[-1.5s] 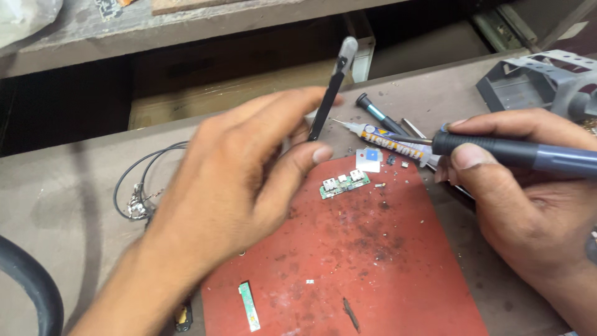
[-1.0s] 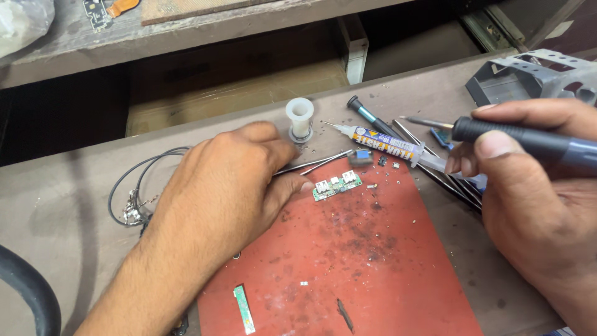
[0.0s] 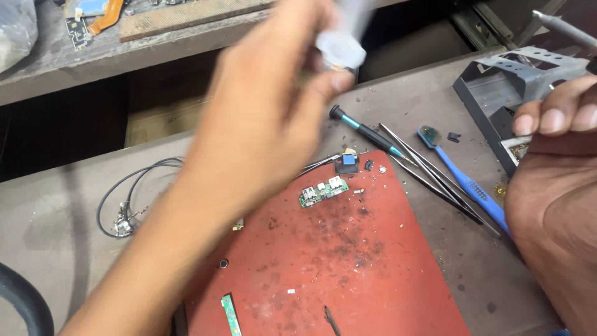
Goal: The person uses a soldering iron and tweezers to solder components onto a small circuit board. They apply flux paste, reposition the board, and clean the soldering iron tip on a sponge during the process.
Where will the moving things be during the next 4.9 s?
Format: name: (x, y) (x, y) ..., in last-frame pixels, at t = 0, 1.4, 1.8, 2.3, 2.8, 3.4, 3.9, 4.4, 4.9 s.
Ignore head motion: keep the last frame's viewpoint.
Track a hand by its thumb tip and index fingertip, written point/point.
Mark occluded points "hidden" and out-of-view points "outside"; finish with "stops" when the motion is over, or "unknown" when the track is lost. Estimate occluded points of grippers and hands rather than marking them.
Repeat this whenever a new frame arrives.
black tweezers with silver end: (315, 165) (315, 165) (315, 165) (315, 165) hidden hidden (315, 162) (507, 13) (564, 46)
blue and black soldering iron: (578, 37) (483, 160) (464, 175) (467, 174) (549, 89) (570, 80) (531, 109) outside outside
flux paste syringe: (340, 51) (266, 152) (265, 153) (267, 159) (342, 124) (402, 145) (369, 116) stops
left hand: (342, 73)/(335, 22) (278, 166)/(191, 90) (272, 167)/(183, 90) (283, 172)/(193, 103) (317, 150)/(338, 94) (375, 131)/(390, 128) (294, 177)/(295, 167) (497, 58)/(493, 28) (555, 65)/(550, 46)
right hand: outside/(568, 104) (460, 154)/(432, 138) (412, 173)/(397, 154) (414, 169)/(399, 147) (573, 119)/(530, 99) (587, 110)/(550, 96) (555, 111)/(526, 104) outside outside

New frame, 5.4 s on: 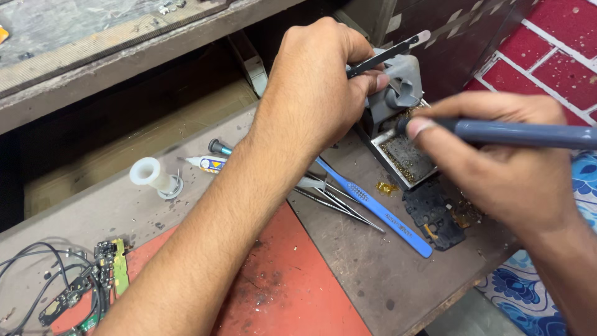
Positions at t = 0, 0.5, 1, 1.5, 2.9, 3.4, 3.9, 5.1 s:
black tweezers with silver end: (381, 58) (383, 59) (383, 62) (385, 64) (384, 63) (382, 61) (383, 61) (141, 166)
blue and black soldering iron: (485, 132) (476, 141) (481, 152) (487, 168) (500, 138) (490, 148) (491, 151) (371, 156)
left hand: (383, 76)/(375, 61) (386, 78)/(377, 62) (387, 80)/(381, 63) (390, 82)/(385, 63) (389, 82)/(383, 59) (388, 79)/(379, 59) (389, 78)/(379, 56) (165, 201)/(135, 166)
right hand: (416, 127)/(419, 115) (414, 134)/(416, 116) (422, 127)/(428, 108) (419, 138)/(427, 116) (422, 130)/(423, 114) (419, 135)/(419, 119) (423, 134)/(424, 119) (348, 167)/(330, 151)

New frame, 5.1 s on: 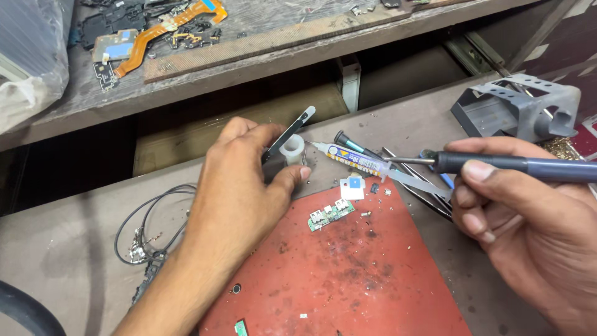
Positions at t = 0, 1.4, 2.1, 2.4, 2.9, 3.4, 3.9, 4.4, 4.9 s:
black tweezers with silver end: (285, 136) (319, 169) (319, 170) (319, 169) (320, 170) (284, 151) (257, 155) (279, 138) (280, 161)
blue and black soldering iron: (508, 165) (483, 183) (483, 182) (483, 183) (483, 182) (484, 183) (488, 187) (467, 206) (448, 216)
white solder wire spool: (294, 153) (335, 181) (334, 181) (334, 179) (333, 180) (289, 150) (255, 151) stops
left hand: (303, 168)/(284, 135) (324, 190)/(327, 145) (323, 190)/(327, 144) (323, 192)/(328, 145) (323, 189)/(328, 146) (290, 165)/(284, 122) (283, 176)/(247, 103) (295, 168)/(294, 143) (295, 178)/(293, 172)
right hand: (481, 171)/(458, 154) (459, 190)/(432, 178) (459, 190)/(431, 176) (459, 188)/(433, 177) (458, 190)/(431, 177) (458, 192)/(430, 178) (458, 196)/(429, 178) (424, 218)/(408, 185) (391, 225)/(388, 201)

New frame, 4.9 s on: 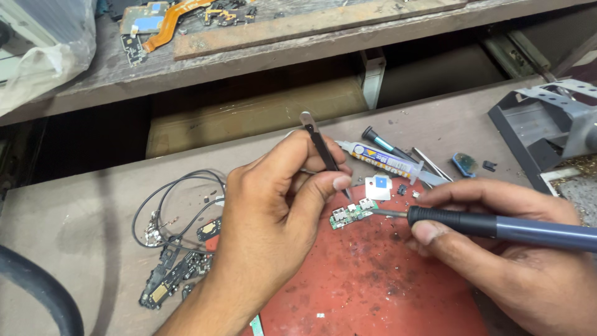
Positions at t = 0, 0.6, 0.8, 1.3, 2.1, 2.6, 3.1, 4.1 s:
blue and black soldering iron: (494, 227) (468, 230) (462, 233) (462, 240) (450, 267) (448, 261) (455, 256) (454, 255)
right hand: (429, 231)/(426, 204) (403, 237)/(402, 212) (400, 237)/(401, 208) (397, 237)/(401, 211) (387, 249)/(394, 222) (391, 256)/(391, 222) (394, 242)/(397, 219) (391, 243)/(393, 218)

